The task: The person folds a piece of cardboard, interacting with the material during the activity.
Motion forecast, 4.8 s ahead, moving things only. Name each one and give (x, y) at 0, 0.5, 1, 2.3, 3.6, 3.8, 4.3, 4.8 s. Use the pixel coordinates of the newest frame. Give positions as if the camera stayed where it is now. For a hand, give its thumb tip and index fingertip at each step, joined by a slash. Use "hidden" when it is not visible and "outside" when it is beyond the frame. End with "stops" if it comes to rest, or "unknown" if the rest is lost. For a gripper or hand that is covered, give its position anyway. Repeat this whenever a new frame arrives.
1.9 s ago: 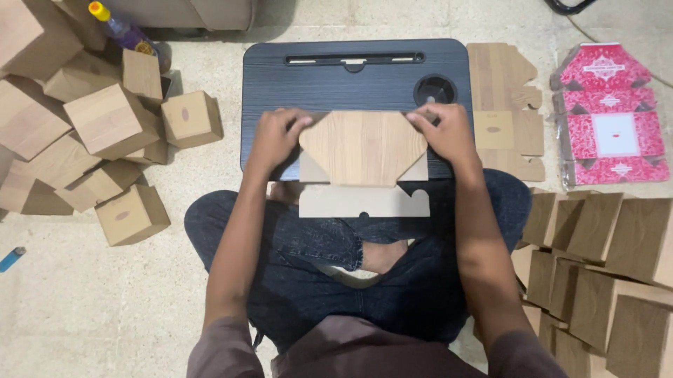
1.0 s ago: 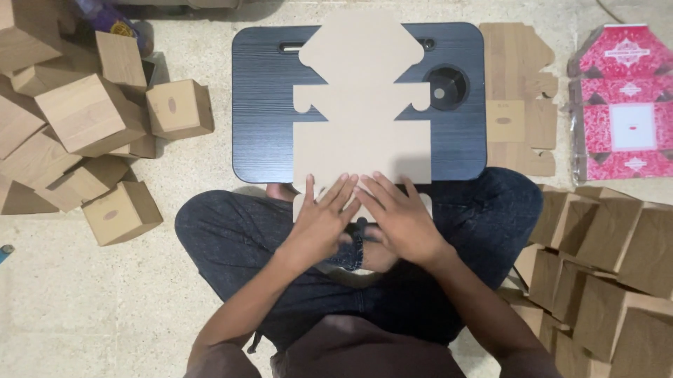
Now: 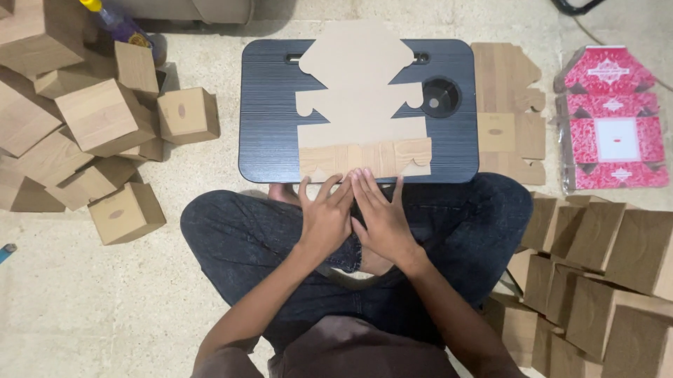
wood-grain cardboard box blank: (361, 113) (362, 118) (360, 116) (310, 154) (319, 171) (315, 178) (316, 176) (348, 182)
left hand: (345, 204)/(356, 186) (333, 204)/(341, 191) (335, 178)/(337, 158) (365, 136)/(375, 134) (328, 131)/(333, 112) (323, 158)/(331, 146) (299, 175)/(317, 139) (317, 162)/(309, 115)
right hand: (354, 219)/(353, 177) (392, 204)/(405, 170) (395, 192)/(398, 199) (421, 142)/(387, 132) (346, 146)/(357, 100) (335, 169)/(338, 148) (332, 181)/(354, 135) (379, 137)/(379, 128)

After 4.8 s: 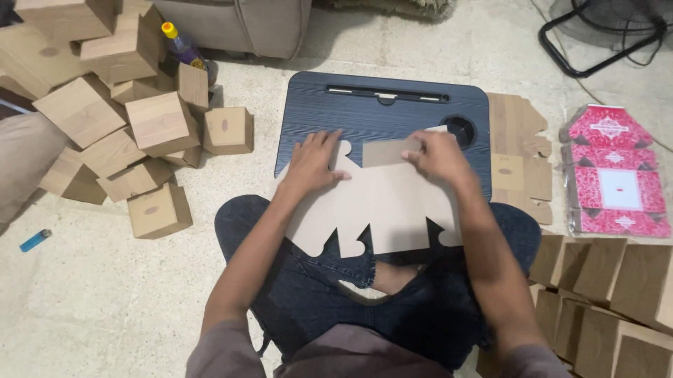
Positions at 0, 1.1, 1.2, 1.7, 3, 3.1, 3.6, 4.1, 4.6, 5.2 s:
wood-grain cardboard box blank: (373, 196) (389, 172) (391, 172) (375, 169) (398, 142) (399, 141) (392, 137) (394, 131) (388, 136) (386, 139)
left hand: (348, 175)/(345, 133) (339, 168)/(351, 158) (338, 167)/(351, 156) (314, 154)/(308, 137) (326, 138)/(325, 135) (325, 134)/(324, 135) (309, 143)/(317, 138) (299, 162)/(309, 141) (324, 199)/(324, 175) (320, 176)/(297, 157)
right hand: (404, 159)/(404, 152) (368, 170)/(353, 155) (368, 170)/(355, 155) (365, 169)/(369, 137) (338, 140)/(342, 114) (337, 134)/(340, 125) (341, 136)/(334, 135) (353, 140)/(342, 127) (348, 206)/(331, 173) (327, 178)/(339, 160)

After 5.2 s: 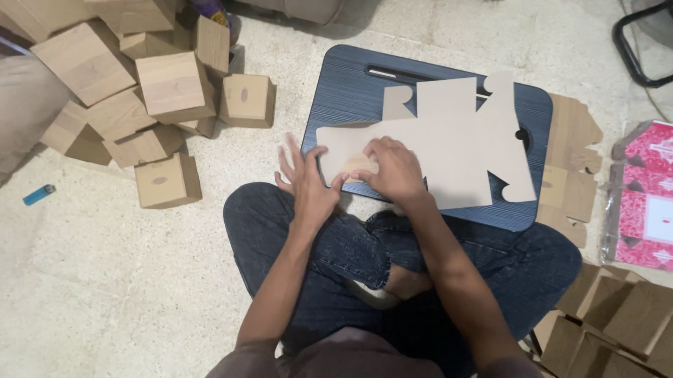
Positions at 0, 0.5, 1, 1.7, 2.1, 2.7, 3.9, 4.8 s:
wood-grain cardboard box blank: (429, 145) (422, 151) (436, 163) (434, 160) (438, 161) (436, 164) (422, 160) (420, 157)
left hand: (347, 178)/(325, 153) (342, 181)/(315, 142) (355, 205)/(371, 186) (386, 175)/(378, 175) (389, 170)/(388, 141) (391, 181)/(387, 117) (409, 188)/(414, 153) (405, 194)/(415, 156)
right hand: (354, 178)/(369, 159) (390, 178)/(399, 138) (394, 225)/(395, 186) (390, 209)/(401, 176) (391, 190)/(407, 143) (405, 187)/(422, 132) (416, 202)/(440, 159) (448, 215)/(488, 165)

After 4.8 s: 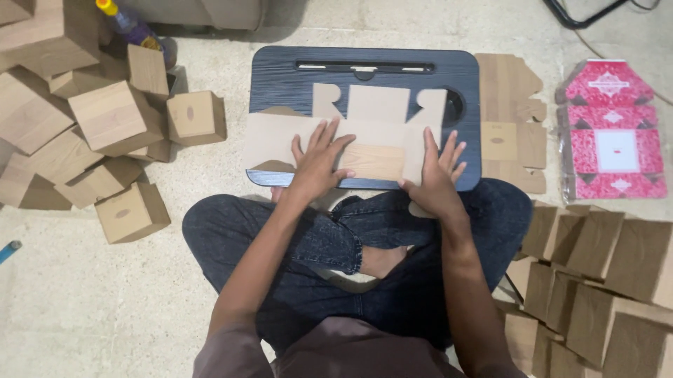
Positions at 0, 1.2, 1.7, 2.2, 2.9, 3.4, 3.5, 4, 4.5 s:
wood-grain cardboard box blank: (361, 136) (332, 129) (331, 131) (327, 133) (344, 145) (347, 125) (348, 119) (343, 127) (342, 131)
left hand: (354, 175)/(356, 137) (398, 162)/(375, 126) (391, 162)/(374, 124) (371, 180)/(363, 138) (352, 144)/(337, 108) (347, 130)/(330, 89) (347, 127)/(331, 85) (344, 130)/(329, 87) (351, 138)/(331, 86)
right hand: (400, 187)/(426, 132) (399, 161)/(418, 134) (406, 162)/(432, 126) (401, 181)/(410, 170) (398, 140)/(406, 144) (388, 104)/(395, 112) (395, 101)/(400, 108) (392, 111)/(394, 116) (387, 120)/(392, 123)

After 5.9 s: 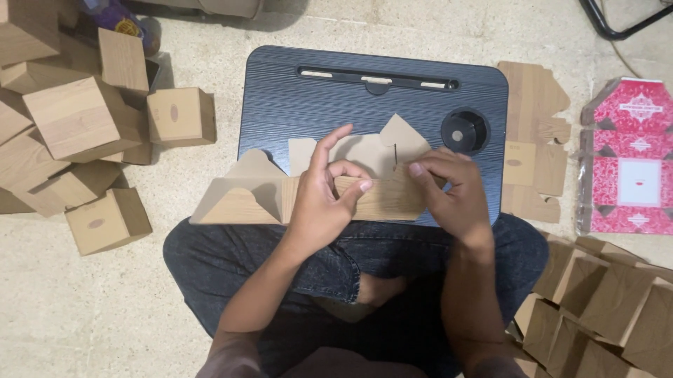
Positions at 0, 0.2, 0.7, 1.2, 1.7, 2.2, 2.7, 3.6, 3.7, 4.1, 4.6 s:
wood-grain cardboard box blank: (355, 181) (358, 184) (354, 184) (355, 177) (348, 164) (354, 204) (376, 191) (396, 202) stops
left hand: (367, 186)/(351, 127) (368, 187)/(355, 131) (369, 189)/(360, 135) (356, 174)/(343, 127) (352, 167)/(358, 149) (253, 169)/(255, 156) (286, 136)/(307, 122) (309, 146)/(327, 166) (332, 156)/(336, 171) (376, 175)/(352, 187) (388, 206)/(363, 191)
right hand: (406, 165)/(400, 180) (415, 169)/(409, 187) (393, 174)/(383, 187) (392, 190)/(376, 172) (379, 208)/(370, 188) (456, 224)/(442, 143) (407, 231)/(409, 216) (414, 190)/(415, 210) (411, 194)/(414, 214) (406, 193)/(412, 221) (400, 194)/(394, 201)

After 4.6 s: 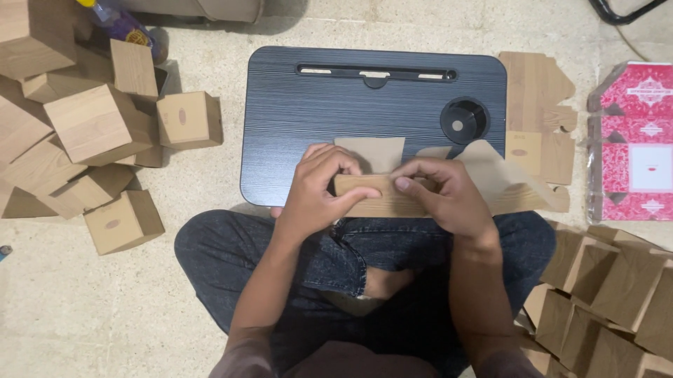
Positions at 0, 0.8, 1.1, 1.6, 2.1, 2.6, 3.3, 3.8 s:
wood-grain cardboard box blank: (391, 189) (395, 186) (394, 185) (394, 187) (401, 189) (401, 167) (406, 171) (408, 171)
left hand: (384, 192)/(359, 178) (375, 163)/(360, 167) (372, 161)/(373, 162) (379, 168)/(378, 169) (384, 175)/(384, 173) (349, 157)/(354, 160) (365, 170)/(368, 180) (368, 171)/(374, 182)
right hand: (397, 180)/(391, 188) (398, 176)/(386, 176) (397, 173)/(385, 176) (400, 176)/(387, 183) (401, 169)/(386, 170) (453, 186)/(473, 156) (417, 164)/(423, 171) (407, 165)/(414, 175)

